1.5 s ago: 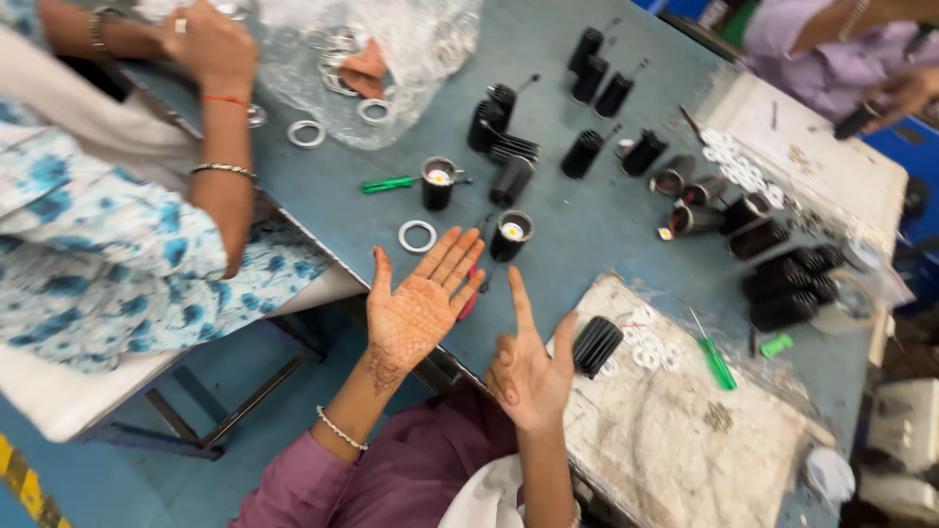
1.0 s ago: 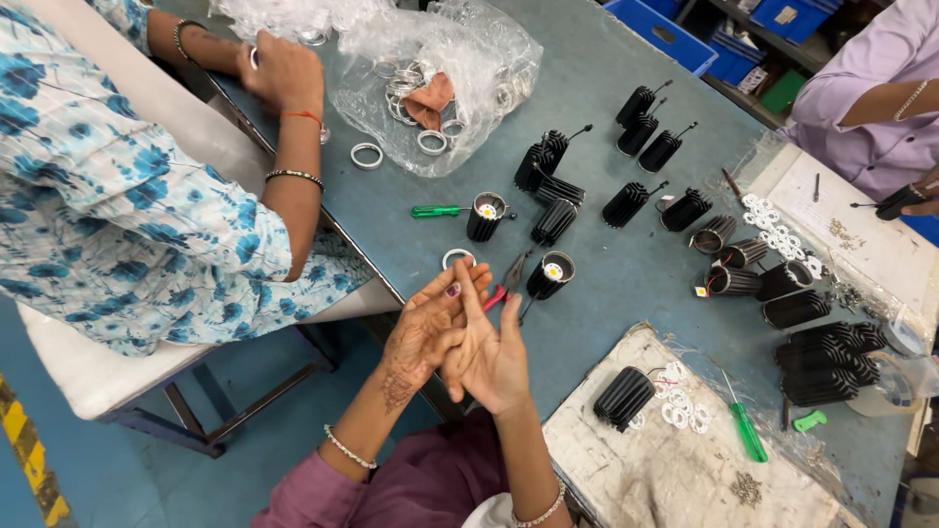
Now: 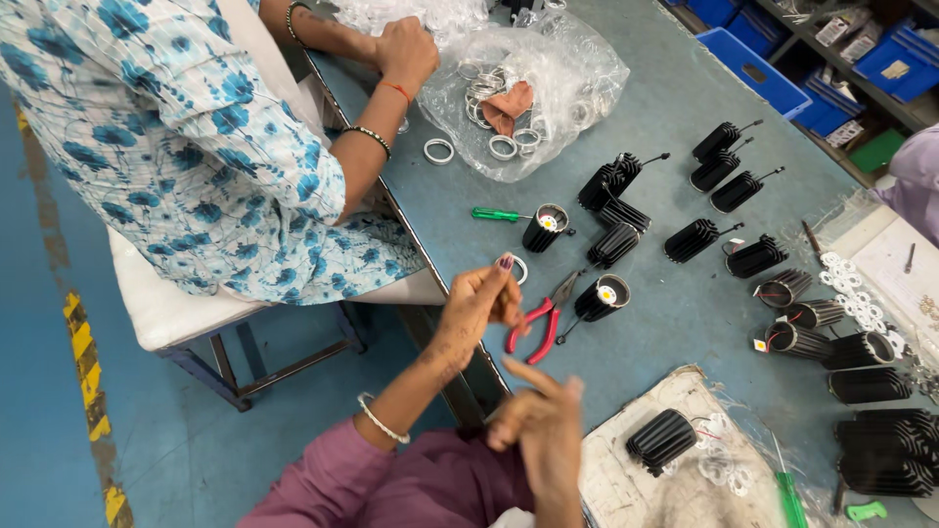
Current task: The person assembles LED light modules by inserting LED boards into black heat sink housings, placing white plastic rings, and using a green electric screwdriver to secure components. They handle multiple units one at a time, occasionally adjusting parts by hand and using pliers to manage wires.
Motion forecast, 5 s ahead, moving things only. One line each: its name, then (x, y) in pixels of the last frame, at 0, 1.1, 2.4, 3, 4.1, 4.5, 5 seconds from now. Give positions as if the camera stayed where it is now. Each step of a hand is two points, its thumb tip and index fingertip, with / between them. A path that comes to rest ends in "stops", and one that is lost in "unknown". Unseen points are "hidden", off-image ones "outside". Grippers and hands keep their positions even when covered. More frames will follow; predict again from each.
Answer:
black finned heat sink housing with wired LED: (660, 440) (660, 440) outside outside outside outside outside
left hand: (504, 262)/(520, 294) outside (553, 500)/(593, 450) outside outside outside outside
right hand: (579, 385)/(507, 367) (658, 489)/(629, 474) outside/(595, 527) outside outside outside outside

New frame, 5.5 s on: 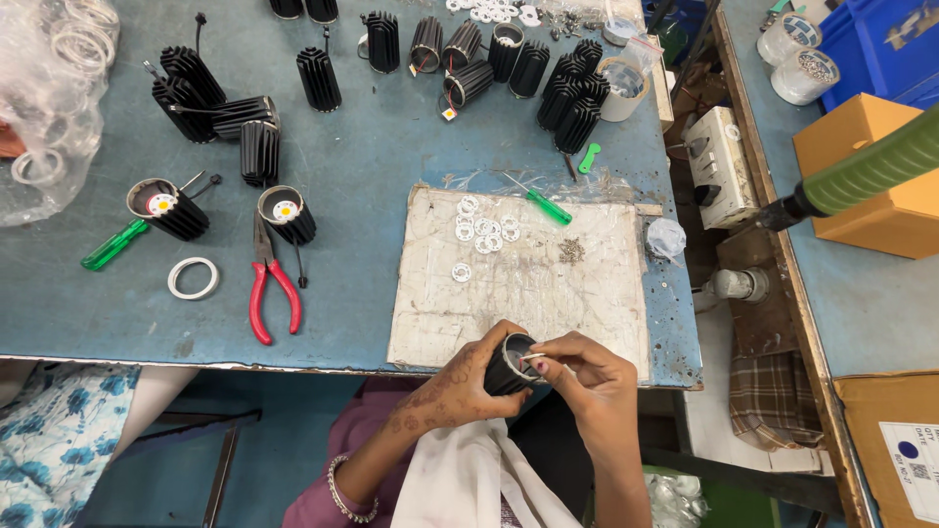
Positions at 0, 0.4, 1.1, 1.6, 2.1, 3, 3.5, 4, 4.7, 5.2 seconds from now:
black finned heat sink housing with wired LED: (512, 364) (503, 369) (499, 375) (507, 317) (509, 328) (505, 320) stops
small white plastic LED holder ring: hidden hidden hidden hidden hidden hidden (542, 231) (528, 293) (516, 291) (517, 290)
left hand: (524, 402)/(525, 352) (509, 404)/(518, 356) (507, 406)/(513, 361) (524, 353)/(526, 290) (520, 309)/(514, 273) (500, 301)/(512, 290) (504, 293)/(510, 289) (505, 295)/(511, 291) (498, 296)/(505, 289) (503, 298)/(503, 287)
right hand: (540, 363)/(538, 350) (522, 385)/(514, 363) (517, 373)/(510, 364) (532, 311)/(528, 288) (532, 304)/(538, 290) (523, 233)/(521, 211) (550, 220)/(541, 211) (547, 300)/(544, 274) (520, 292)/(511, 275) (534, 290)/(526, 274)

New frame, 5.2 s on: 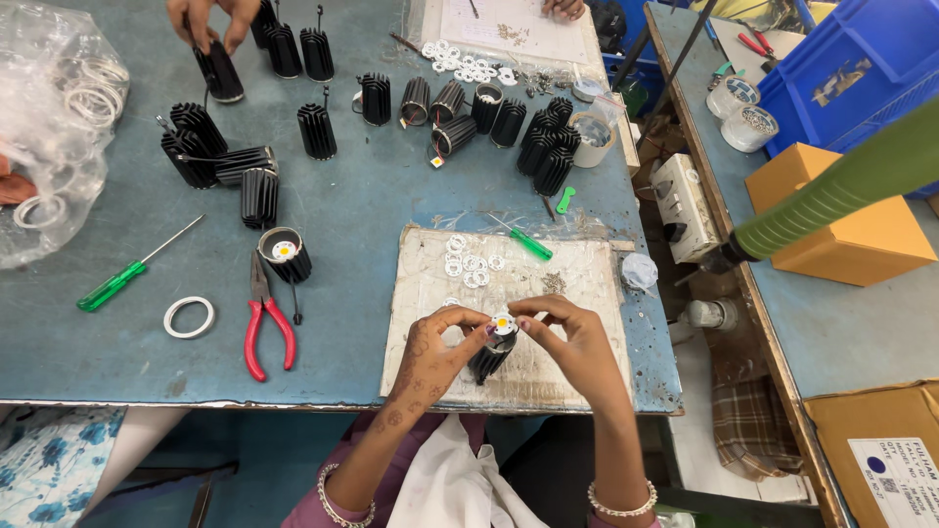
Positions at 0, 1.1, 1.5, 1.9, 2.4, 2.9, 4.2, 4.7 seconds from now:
small white plastic LED holder ring: (503, 324) (501, 330) (501, 338) (502, 334) (487, 337) (478, 333) (488, 331) (502, 329)
thin grey paste applicator stick: hidden hidden hidden hidden hidden (644, 280) (616, 291) (524, 330)
left hand: (490, 333)/(490, 322) (484, 324)/(481, 292) (494, 338)/(479, 296) (493, 340)/(494, 320) (476, 344)/(479, 331) (467, 340)/(471, 327) (474, 338)/(480, 325) (489, 336)/(494, 322)
right hand: (520, 324)/(511, 309) (518, 342)/(516, 328) (521, 345)/(514, 334) (511, 338)/(507, 330) (598, 313)/(602, 299) (643, 286)/(645, 281) (635, 300)/(626, 299) (547, 345)/(544, 336)

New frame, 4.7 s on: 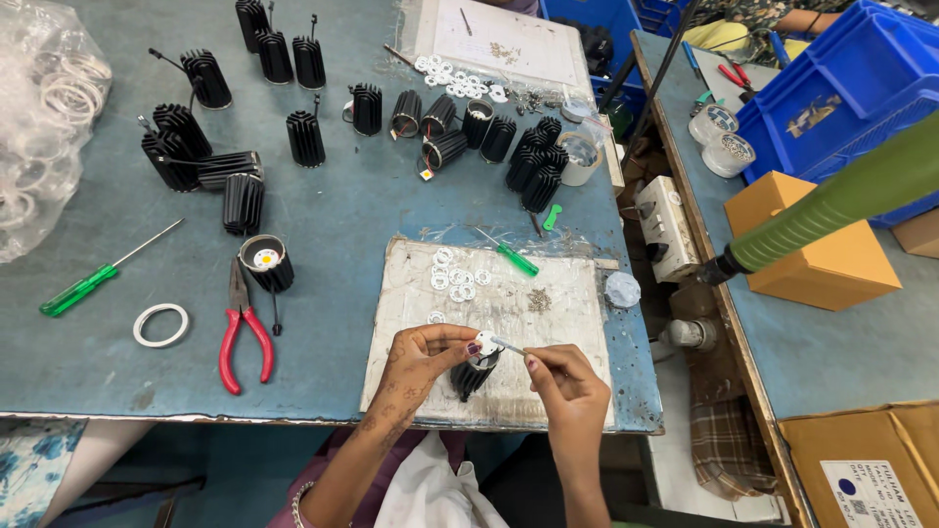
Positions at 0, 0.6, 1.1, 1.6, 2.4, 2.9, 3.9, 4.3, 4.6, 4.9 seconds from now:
thin grey paste applicator stick: (509, 346) (503, 360) (499, 360) (509, 360) (520, 353) (526, 345) (633, 303) stops
right hand: (530, 361)/(527, 352) (508, 380)/(512, 373) (516, 388)/(507, 367) (531, 385)/(522, 367) (543, 358)/(530, 355) (553, 357)/(547, 350) (508, 351)/(498, 337) stops

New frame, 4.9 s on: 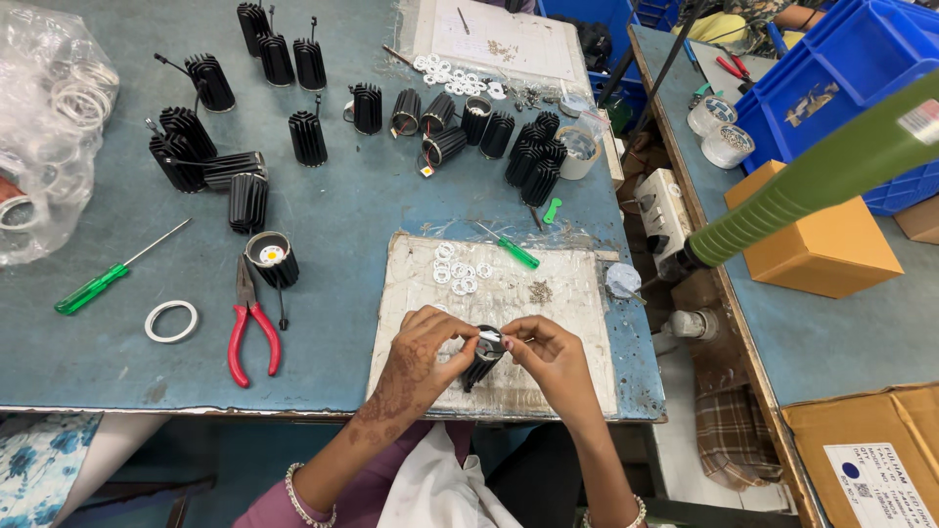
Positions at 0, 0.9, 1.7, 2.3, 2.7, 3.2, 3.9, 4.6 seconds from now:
black finned heat sink housing with wired LED: (481, 358) (488, 360) (492, 362) (489, 370) (486, 375) (485, 392) stops
small white plastic LED holder ring: (490, 336) (494, 329) (504, 345) (498, 354) (498, 363) (493, 383) (495, 366) (491, 368)
left hand: (472, 345)/(472, 336) (490, 351)/(472, 310) (503, 390)/(471, 321) (497, 399)/(465, 335) (495, 401)/(464, 343) (489, 422)/(462, 358) (481, 385)/(480, 357) (482, 375)/(473, 377)
right hand: (507, 344)/(504, 332) (507, 333)/(504, 333) (521, 349)/(516, 349) (513, 357)/(510, 360) (513, 366)/(510, 368) (506, 383)/(507, 385) (510, 369)/(506, 368) (506, 370)/(500, 368)

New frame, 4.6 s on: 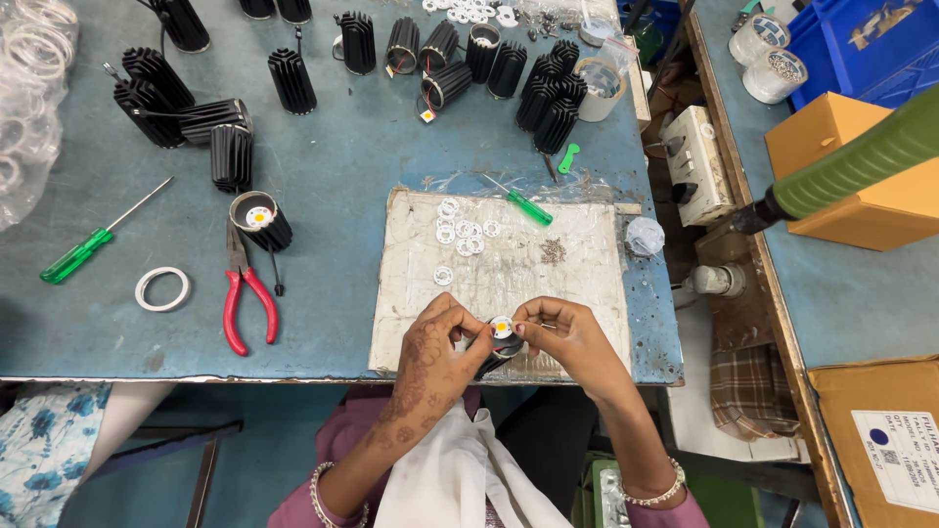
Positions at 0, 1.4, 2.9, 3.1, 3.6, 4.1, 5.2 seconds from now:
left hand: (492, 334)/(482, 337) (500, 368)/(489, 322) (495, 377)/(465, 316) (488, 380)/(475, 345) (483, 357)/(452, 297) (477, 359)/(451, 298) (486, 360)/(472, 355)
right hand: (516, 328)/(510, 326) (517, 329)/(512, 332) (504, 339)/(508, 343) (504, 342)/(508, 345) (506, 340)/(506, 340) (510, 344)/(506, 339) (512, 350)/(513, 346)

